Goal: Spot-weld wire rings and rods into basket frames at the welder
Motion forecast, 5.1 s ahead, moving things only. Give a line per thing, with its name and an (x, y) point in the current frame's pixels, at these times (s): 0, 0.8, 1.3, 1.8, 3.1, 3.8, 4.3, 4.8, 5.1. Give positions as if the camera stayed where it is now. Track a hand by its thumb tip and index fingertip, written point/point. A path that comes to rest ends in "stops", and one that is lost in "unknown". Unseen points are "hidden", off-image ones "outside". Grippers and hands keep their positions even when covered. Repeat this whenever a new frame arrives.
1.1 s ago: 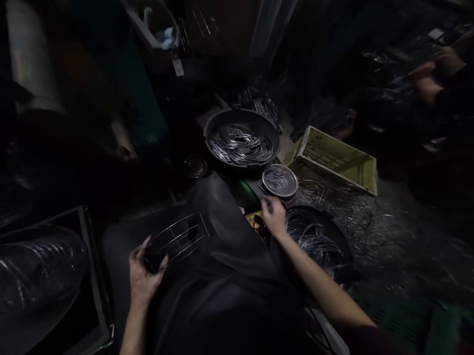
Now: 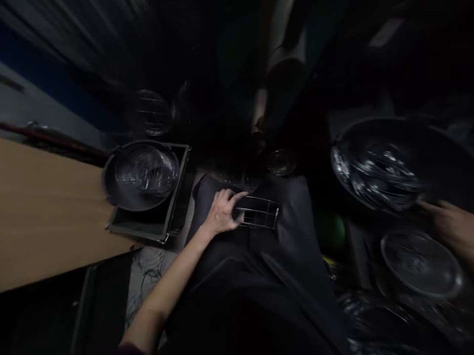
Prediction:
round wire basket frame: (256, 212) (256, 223) (260, 206) (258, 169) (256, 151) (257, 157) (258, 161) stops
U-shaped wire handle: hidden (274, 190) (273, 170) (269, 135) (266, 134) (274, 132) (282, 129) stops
U-shaped wire handle: hidden hidden hidden hidden hidden hidden hidden (370, 170) (324, 167)
left hand: (242, 216)/(245, 193) (284, 154)/(291, 162) (248, 207)/(247, 182) (247, 167)/(236, 134) (244, 150)/(234, 113) unknown
right hand: (416, 196)/(417, 214) (267, 204)/(263, 208) (269, 152)/(266, 149) (270, 101)/(272, 110) (263, 96)/(266, 104) (362, 125)/(357, 120) (395, 173)/(393, 175) (361, 210)/(337, 207) (309, 221)/(298, 219)

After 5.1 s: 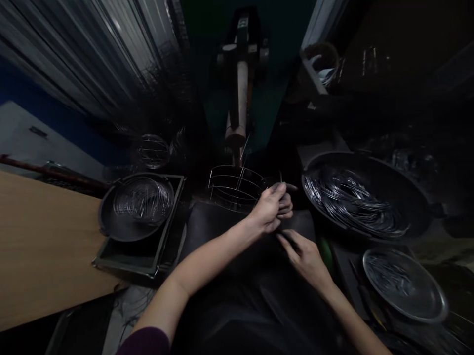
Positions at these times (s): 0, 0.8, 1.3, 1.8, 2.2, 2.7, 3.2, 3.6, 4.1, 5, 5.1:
round wire basket frame: (236, 188) (234, 185) (233, 184) (230, 183) (230, 184) (239, 210) (242, 263) (238, 254) (236, 247) (241, 230) (243, 222)
U-shaped wire handle: (243, 163) hidden hidden hidden hidden (239, 171) (234, 199) (242, 197) (244, 192) (234, 189) (235, 181)
U-shaped wire handle: (281, 192) (240, 164) (242, 163) (237, 167) (239, 167) (252, 172) (238, 196) (246, 197) (254, 192) (252, 190) (253, 182)
left hand: (293, 181)/(301, 192) (220, 180)/(206, 159) unknown
right hand: (278, 238)/(272, 237) (242, 141)/(245, 146) (239, 139)/(243, 143) (235, 143)/(242, 146) (234, 143)/(239, 145) (255, 152)/(256, 156) (254, 191)/(248, 189) (252, 189)/(238, 180) (258, 197)/(255, 183) (235, 195)/(243, 198) (237, 184)/(244, 187)

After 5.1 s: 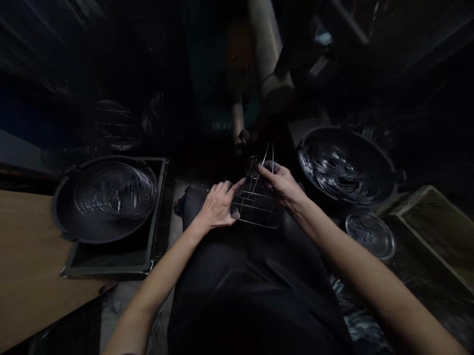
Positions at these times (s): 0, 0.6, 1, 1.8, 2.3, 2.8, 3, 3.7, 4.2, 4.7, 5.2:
round wire basket frame: (256, 207) (251, 170) (252, 165) (250, 162) (252, 164) (243, 163) (242, 161) (253, 192) (277, 193) (280, 299) (264, 276)
U-shaped wire handle: (263, 163) (257, 143) (256, 141) (252, 145) (250, 146) (247, 126) (246, 127) (264, 145) (297, 176) (284, 197) (258, 182)
U-shaped wire handle: (273, 163) (271, 131) (272, 129) (268, 135) (265, 137) (250, 136) (250, 136) (276, 150) (300, 180) (288, 200) (261, 183)
left hand: (237, 210)/(243, 178) (236, 173)/(237, 153) (237, 170)/(238, 151) (234, 160)/(235, 142) (233, 161)/(231, 143) (226, 160)/(221, 140) (225, 158)/(221, 138) (230, 195)/(235, 166) (276, 192)/(275, 195) (259, 195)/(256, 201) (241, 193)/(247, 182)
right hand: (256, 166)/(258, 168) (257, 123)/(260, 129) (260, 119)/(261, 126) (249, 119)/(257, 125) (262, 116)/(265, 123) (251, 117)/(259, 119) (250, 116)/(258, 119) (281, 120)/(280, 130) (313, 192)/(300, 179) (306, 215)/(296, 217) (282, 197)/(269, 181)

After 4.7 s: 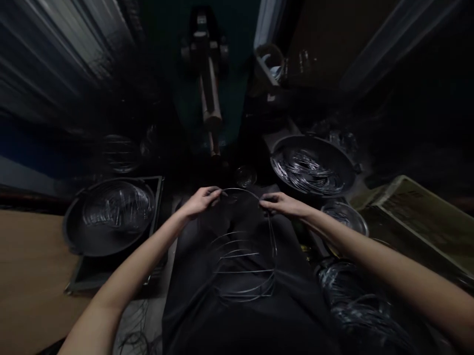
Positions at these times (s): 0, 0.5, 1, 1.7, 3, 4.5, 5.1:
round wire basket frame: (241, 266) (239, 260) (235, 275) (235, 283) (236, 245) (224, 233) (238, 243)
U-shaped wire handle: (241, 189) (230, 184) (216, 186) (219, 194) (214, 156) (211, 152) (237, 161)
U-shaped wire handle: (244, 191) (232, 184) (218, 186) (221, 195) (216, 156) (213, 153) (240, 163)
left hand: (220, 188)/(223, 195) (217, 194)/(222, 185) (208, 190)/(213, 187) (215, 199)/(218, 196) (208, 159)/(209, 161) (199, 157)/(200, 161) (181, 203)/(186, 203)
right hand: (256, 199)/(255, 204) (249, 193)/(238, 182) (238, 189)/(223, 179) (237, 201)/(226, 191) (233, 160)/(220, 154) (224, 152)/(226, 158) (263, 177)/(258, 183)

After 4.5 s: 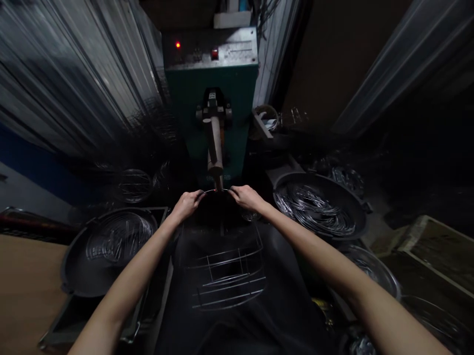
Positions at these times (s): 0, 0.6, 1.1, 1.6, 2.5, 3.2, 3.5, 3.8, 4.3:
round wire basket frame: (226, 279) (239, 294) (212, 256) (215, 219) (207, 220) (198, 215) stops
U-shaped wire handle: (218, 190) (241, 201) (242, 210) (236, 198) (230, 198) (223, 197) (221, 197) stops
U-shaped wire handle: (220, 191) (244, 203) (244, 213) (238, 210) (233, 206) (226, 203) (225, 202) stops
short metal rod: hidden hidden hidden hidden hidden (234, 203) (225, 197) (220, 196) (220, 195)
left hand: (207, 195)/(208, 198) (186, 239)/(190, 239) (184, 247)/(189, 246) (194, 212)/(195, 222) (190, 214)/(191, 225) (183, 211)/(185, 226) (179, 211)/(181, 226) (179, 209)/(181, 225) (181, 207)/(183, 222)
right hand: (230, 191)/(232, 196) (267, 219)/(263, 224) (330, 246)/(326, 242) (355, 268)/(356, 270) (364, 273)/(365, 282) (236, 205)/(238, 207) (226, 199)/(228, 201) (221, 198)/(224, 200) (221, 196)/(225, 198)

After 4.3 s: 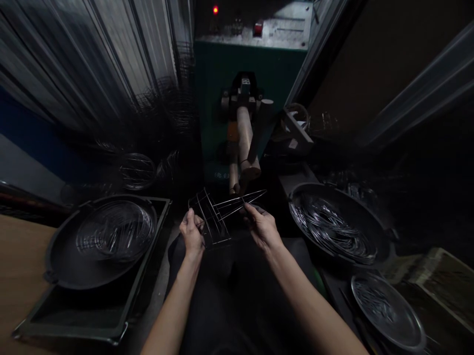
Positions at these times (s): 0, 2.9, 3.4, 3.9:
right hand: (244, 202)/(246, 204) (386, 298)/(389, 292) (377, 308)/(379, 302) (385, 298)/(386, 294)

